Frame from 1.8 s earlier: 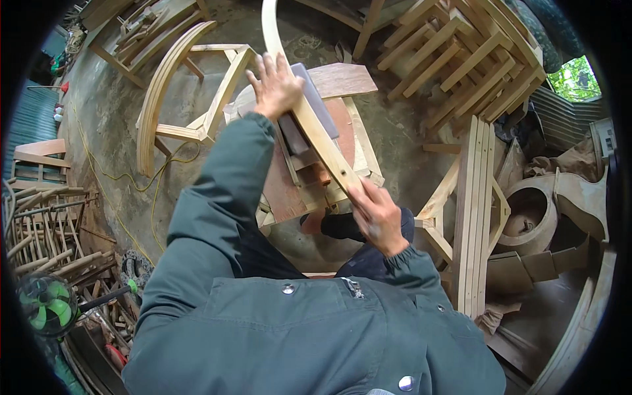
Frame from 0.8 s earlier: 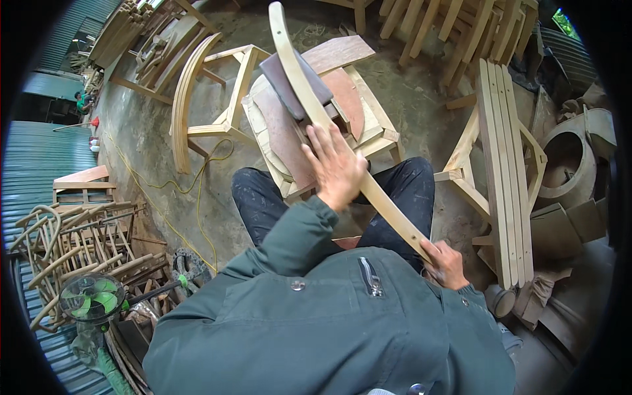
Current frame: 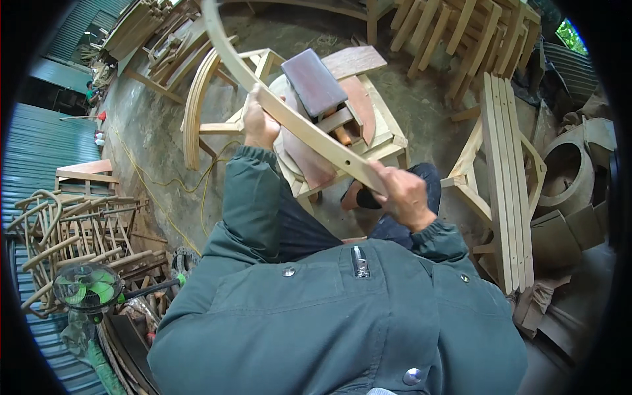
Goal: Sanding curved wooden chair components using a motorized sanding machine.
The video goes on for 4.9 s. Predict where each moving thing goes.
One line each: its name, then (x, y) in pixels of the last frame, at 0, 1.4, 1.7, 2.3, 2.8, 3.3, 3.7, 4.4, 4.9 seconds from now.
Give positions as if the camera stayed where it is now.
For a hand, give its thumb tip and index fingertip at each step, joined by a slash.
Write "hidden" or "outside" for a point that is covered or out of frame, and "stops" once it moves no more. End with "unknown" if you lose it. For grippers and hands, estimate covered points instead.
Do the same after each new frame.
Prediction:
curved wooden chair rail: (274, 105) (277, 138) (250, 93) (411, 195) (391, 198) (365, 169) (377, 187) (374, 181) (343, 129)
left hand: (255, 87)/(263, 89) (206, 114)/(209, 120) (256, 59)/(260, 57) (438, 228)/(429, 204) (347, 109)/(326, 86) (312, 82)/(297, 64) (331, 104)/(314, 81) (321, 96)/(306, 75) (283, 42)/(273, 30)
right hand: (376, 191)/(372, 159) (407, 207)/(421, 180) (405, 219)/(408, 193) (492, 264)/(490, 233) (445, 273)/(449, 251) (426, 242)/(428, 213) (439, 269)/(444, 241) (438, 260)/(440, 232) (389, 180)/(390, 145)

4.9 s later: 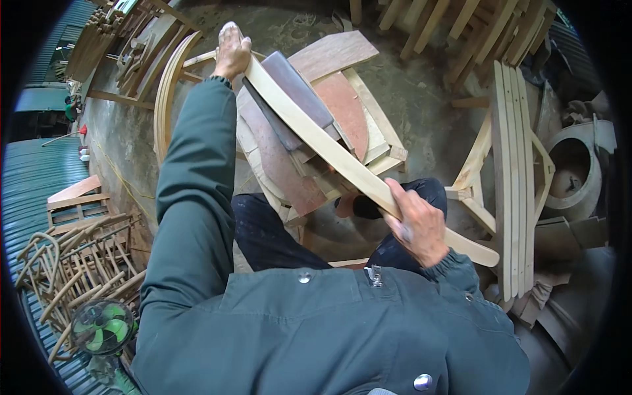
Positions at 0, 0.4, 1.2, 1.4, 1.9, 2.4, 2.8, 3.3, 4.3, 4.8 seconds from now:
curved wooden chair rail: (331, 153) (322, 148) (417, 243) (458, 252) (468, 259) (467, 227) (321, 49) (390, 97) (206, 9) (204, 8)
left hand: (246, 39)/(233, 25) (260, 58)/(241, 41) (373, 202)/(390, 185) (383, 175)/(389, 169) (363, 139)/(362, 129) (368, 141)/(348, 128) (341, 98)/(322, 96) (324, 86)/(303, 78) (286, 61)/(245, 50) (276, 54)/(221, 51)
right hand: (388, 219)/(389, 181) (390, 226)/(393, 192) (489, 318)/(494, 303) (467, 344)/(484, 344) (422, 257)/(443, 228) (470, 309)/(520, 241) unknown

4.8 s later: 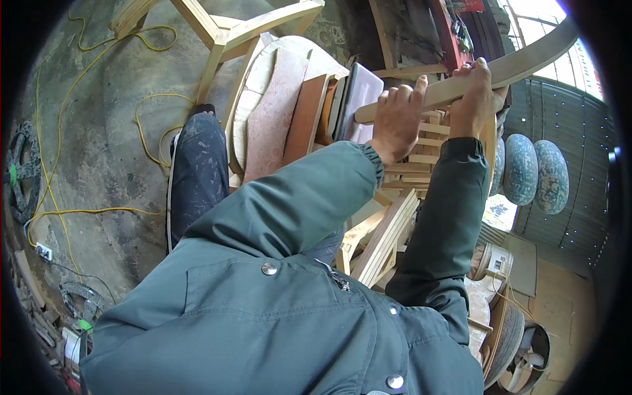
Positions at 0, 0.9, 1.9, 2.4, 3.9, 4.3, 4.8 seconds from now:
curved wooden chair rail: (469, 81) (414, 66) (495, 238) (478, 313) (447, 272) (448, 246) (476, 215)
left hand: (416, 115)/(422, 76) (328, 201)/(346, 176) (396, 193)/(383, 179) (436, 312)/(462, 272) (404, 163)/(420, 151) (389, 144)/(401, 130) (400, 165)/(409, 148)
right hand: (478, 62)/(490, 66) (402, 58)/(410, 58) (519, 252)/(527, 226) (497, 308)/(495, 302) (424, 209)/(439, 206) (414, 182)/(426, 178) (445, 186)/(455, 177)

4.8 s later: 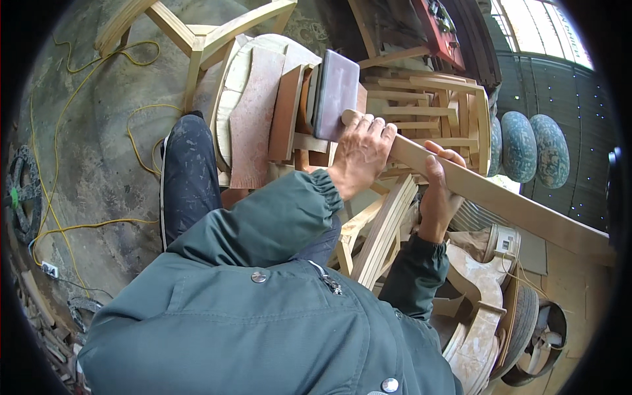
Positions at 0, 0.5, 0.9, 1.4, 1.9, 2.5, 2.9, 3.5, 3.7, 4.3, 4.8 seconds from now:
curved wooden chair rail: (469, 185) (468, 143) (469, 118) (460, 154) (460, 92) (440, 125) (357, 199) (355, 246) (361, 223) (366, 163) (350, 106)
left hand: (383, 143)/(389, 124) (389, 129)/(387, 109) (392, 132)/(383, 112) (380, 105)/(386, 88) (398, 126)/(386, 107) (335, 89)/(326, 74) (360, 86)/(340, 61) (366, 176)/(369, 153) (366, 148)/(369, 126) (354, 64)/(355, 52) (334, 20)/(333, 11)
right hand: (430, 157)/(441, 146) (436, 127)/(440, 117) (444, 112)/(443, 104) (423, 123)/(434, 115) (434, 82)/(442, 76) (417, 139)/(417, 135) (343, 304)/(355, 290) (330, 343)/(341, 333) (335, 332)/(345, 323) (349, 280)/(360, 269) (346, 186)/(362, 168)

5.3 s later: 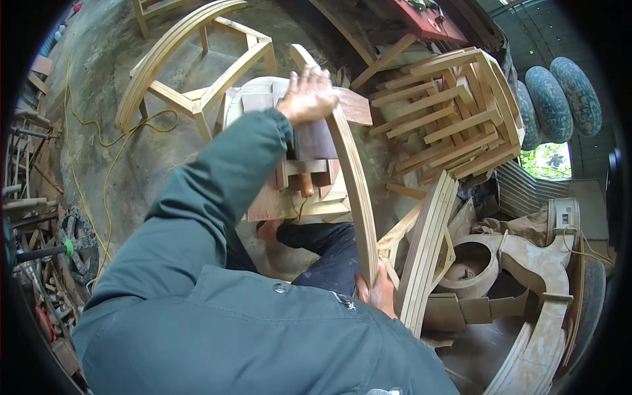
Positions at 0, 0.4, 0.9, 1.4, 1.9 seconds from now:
curved wooden chair rail: (352, 166) (353, 196) (336, 129) (341, 147) (342, 167)
left hand: (334, 93)/(322, 70) (345, 127)/(331, 96) (319, 56)/(310, 42) (332, 78)/(318, 58) (339, 108)/(323, 77)
right hand: (358, 274)/(372, 255) (354, 311)/(372, 294) (347, 246)/(363, 222) (349, 273)/(367, 253) (345, 281)/(363, 260)

